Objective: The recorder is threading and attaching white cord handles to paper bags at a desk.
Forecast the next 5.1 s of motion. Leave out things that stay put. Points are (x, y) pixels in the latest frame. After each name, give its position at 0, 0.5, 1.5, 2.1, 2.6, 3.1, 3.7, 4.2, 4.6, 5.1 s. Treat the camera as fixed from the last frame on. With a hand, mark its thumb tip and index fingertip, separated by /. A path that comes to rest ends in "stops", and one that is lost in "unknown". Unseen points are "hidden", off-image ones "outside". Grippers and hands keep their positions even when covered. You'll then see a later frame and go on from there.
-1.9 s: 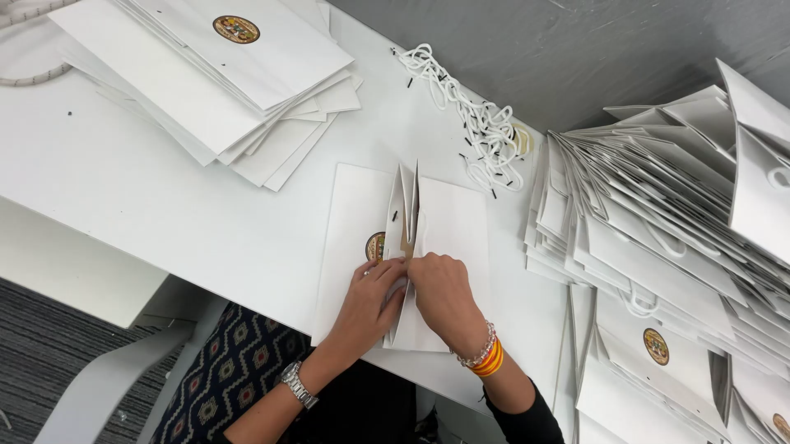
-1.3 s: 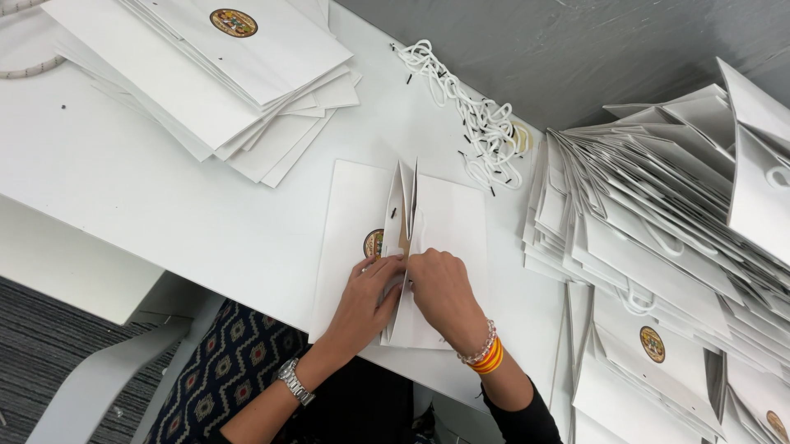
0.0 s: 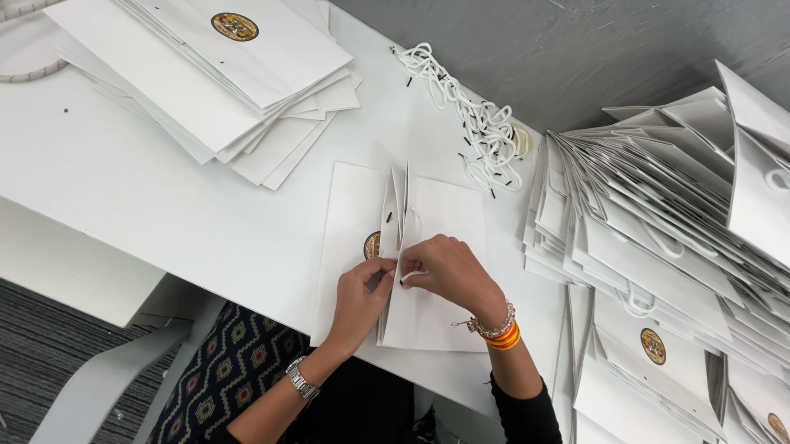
white paper bag with round logo: (400, 253) (401, 254) (406, 255) (412, 260) (414, 250) (425, 262) (445, 277) (420, 270) (473, 268) (774, 255)
white cord handle with black tips: (415, 244) (415, 243) (423, 242) (432, 247) (440, 244) (453, 271) (467, 276) (476, 270) (483, 265) hidden
left hand: (390, 273)/(395, 268) (390, 276)/(395, 272) (394, 284)/(401, 276) (389, 285)/(394, 280) (385, 276)/(388, 277) (392, 273)/(400, 286) (426, 325)/(416, 259) (417, 333)/(429, 284) (395, 307)/(396, 270) (366, 293)/(372, 267)
right hand: (408, 283)/(411, 276) (404, 284)/(410, 272) (411, 280)/(417, 272) (408, 283)/(416, 274) (413, 279)/(418, 274) (444, 290)/(443, 283) (497, 258)/(499, 258) (458, 212)/(474, 224) (510, 243)/(499, 252) outside

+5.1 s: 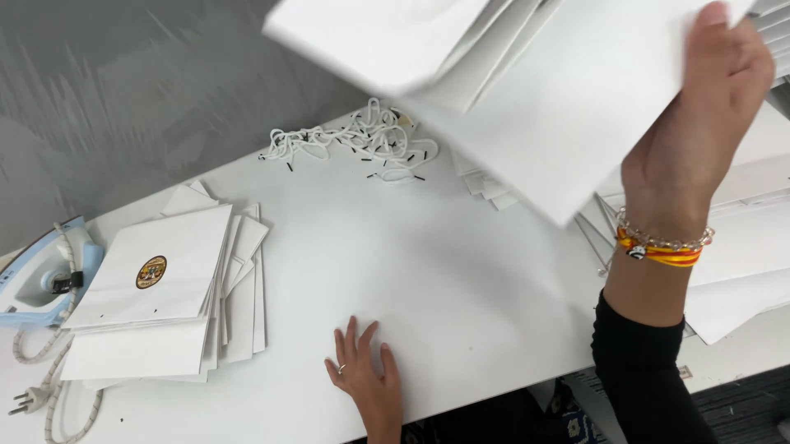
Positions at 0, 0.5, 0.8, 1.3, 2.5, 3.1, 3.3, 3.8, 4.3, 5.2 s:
white paper bag with round logo: (518, 62) (658, 26) (637, 42) (590, 38) (531, 5) stops
white paper bag with round logo: (147, 292) (147, 292) (147, 292) (147, 292) (147, 292) (147, 292) (147, 292) (147, 292) (139, 314) (161, 287)
white cord handle with black tips: (395, 174) (395, 174) (395, 174) (395, 174) (395, 174) (395, 174) (412, 181) (414, 177) (412, 191) (407, 205)
left hand: (382, 347)/(371, 325) (381, 348)/(374, 325) (381, 348)/(373, 326) (386, 346)/(378, 323) (386, 347)/(377, 325) (393, 347)/(383, 324) (394, 346)/(385, 325) (336, 318)/(328, 299) (219, 300)/(166, 324) (181, 316)/(173, 311)
right hand: (673, 14)/(641, 19) (774, 6)/(742, 15) (749, 6)/(751, 11) (616, 18)/outside (669, 9)/outside (397, 193)/(391, 176) (408, 192)/(409, 188) (398, 151)/(403, 177) (399, 175)/(388, 183) (385, 205)/(367, 200)

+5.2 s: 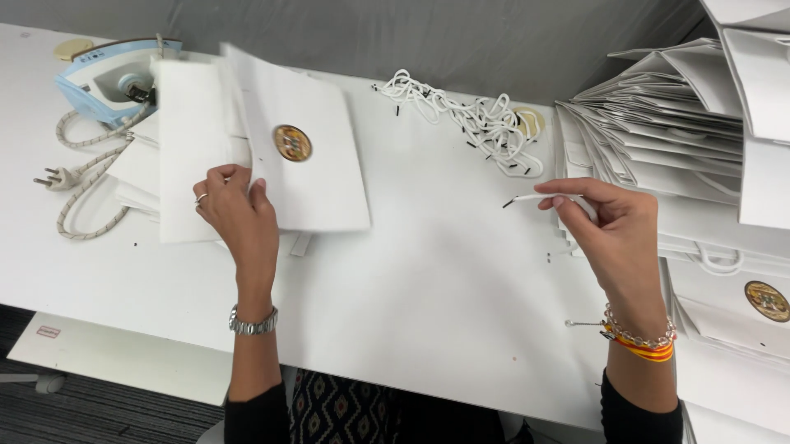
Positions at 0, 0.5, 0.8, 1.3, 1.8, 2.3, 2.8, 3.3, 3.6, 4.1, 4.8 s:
white paper bag with round logo: (262, 148) (428, 300) (452, 314) (456, 285) stops
white cord handle with black tips: (570, 210) (546, 232) (509, 254) (458, 255) (444, 271) (448, 274) (442, 273) (444, 279) (452, 279) (506, 243) (452, 257)
left hand: (260, 185)/(255, 176) (373, 261)/(374, 261) (406, 290)/(402, 274) (409, 278)/(416, 275) (403, 257)/(394, 280) (404, 266)/(414, 270) (403, 267)/(412, 275) (399, 254)/(407, 265) stops
right hand: (555, 199)/(542, 186) (515, 231)/(513, 223) (472, 262)/(470, 254) (428, 255)/(422, 251) (415, 279)/(412, 273) (417, 277)/(413, 270) (414, 275)/(416, 264) (420, 280)/(422, 278) (450, 287)/(453, 292) (607, 210)/(597, 213) (474, 233)/(479, 245)

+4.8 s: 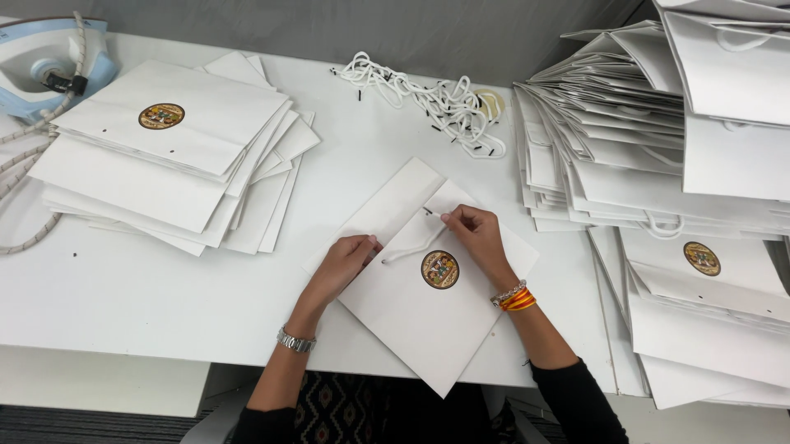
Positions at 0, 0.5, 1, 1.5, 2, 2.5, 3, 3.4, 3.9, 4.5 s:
white paper bag with round logo: (427, 269) (425, 272) (428, 274) (431, 286) stops
white cord handle with black tips: (426, 243) (435, 258) (438, 260) (438, 271) (442, 274) (446, 267) (490, 231) (500, 235) (488, 250) (411, 283)
left hand: (375, 237)/(381, 256) (430, 221)/(422, 222) (424, 221)/(434, 218) (428, 229)/(438, 226) (426, 226)/(437, 228) (428, 224)/(433, 235) (431, 219)/(434, 226) (434, 220)/(437, 234) (438, 235)/(438, 234) (441, 240)/(440, 236)
right hand: (446, 218)/(451, 229) (446, 217)/(448, 222) (447, 223)/(443, 214) (440, 228)/(439, 224) (444, 229)/(440, 225) (459, 217)/(453, 216) (501, 200)/(496, 196) (508, 199)/(500, 200) (497, 216)/(502, 217) (476, 180)/(484, 156)

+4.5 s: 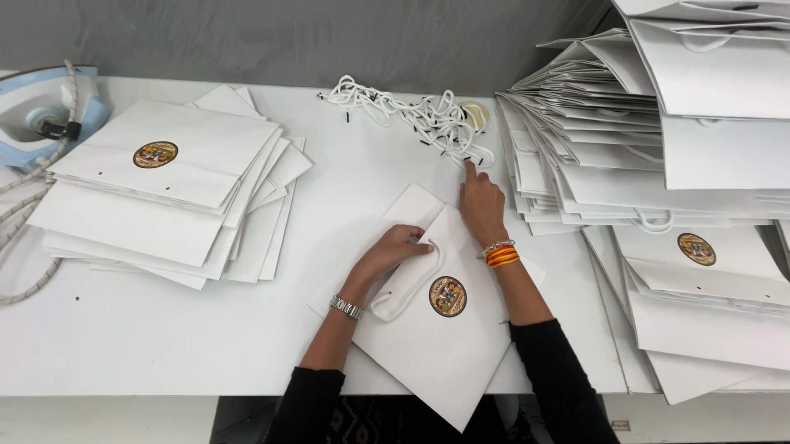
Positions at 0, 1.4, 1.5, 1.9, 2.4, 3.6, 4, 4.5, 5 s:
white paper bag with round logo: (432, 296) (416, 274) (418, 277) (426, 287) (427, 288) (431, 285) (431, 290) stops
white cord handle with black tips: (407, 294) (434, 257) hidden hidden hidden hidden hidden hidden hidden
white cord handle with black tips: (475, 155) (564, 183) (573, 195) (558, 207) (508, 235) (471, 265) (467, 269) (464, 263) (464, 259)
left hand: (433, 249)/(432, 245) (411, 256)/(413, 255) (422, 262)/(422, 261) (395, 288)/(418, 258) (421, 308)/(417, 271) (403, 254)/(408, 229) (390, 243)/(404, 235) (398, 249)/(398, 258) (401, 255)/(401, 260)
right hand: (464, 186)/(469, 163) (556, 149)/(582, 166) (563, 154)/(595, 172) (559, 164)/(540, 163) (470, 202)/(479, 206) (418, 240)/(412, 232) (410, 246)/(403, 237) (405, 243)/(403, 235) (407, 239)/(405, 235)

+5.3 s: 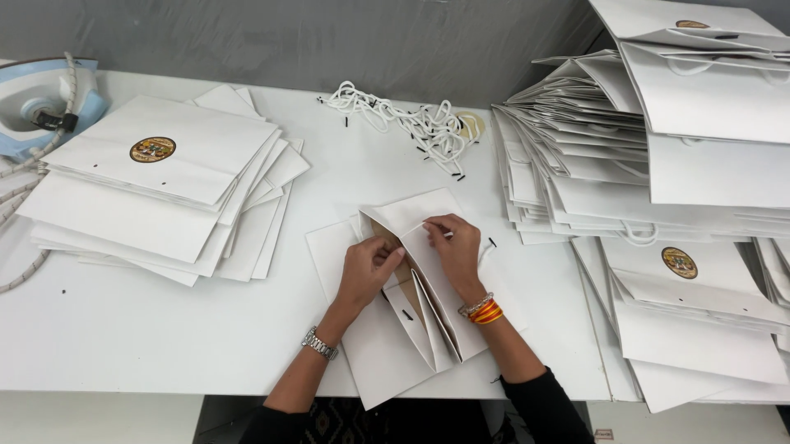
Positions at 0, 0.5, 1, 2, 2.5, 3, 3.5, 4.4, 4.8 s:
white cord handle with black tips: (459, 244) (471, 208) (508, 244) (444, 264) (442, 264) (442, 266) (443, 269) (444, 273) (452, 273)
left hand: (402, 250)/(396, 254) (412, 289)/(410, 265) (405, 290)/(404, 289) (411, 296)/(414, 289) (411, 300)/(412, 301) (410, 313)/(415, 296) (412, 313)/(413, 297) (410, 324)/(409, 316) (414, 321)/(406, 316)
right hand: (427, 225)/(425, 221) (485, 203)/(487, 205) (578, 235)/(569, 231) (433, 288)/(432, 279) (445, 295)/(429, 285) (429, 301)/(425, 302) (433, 302)/(428, 301) (429, 301)/(423, 306) (446, 287)/(440, 284)

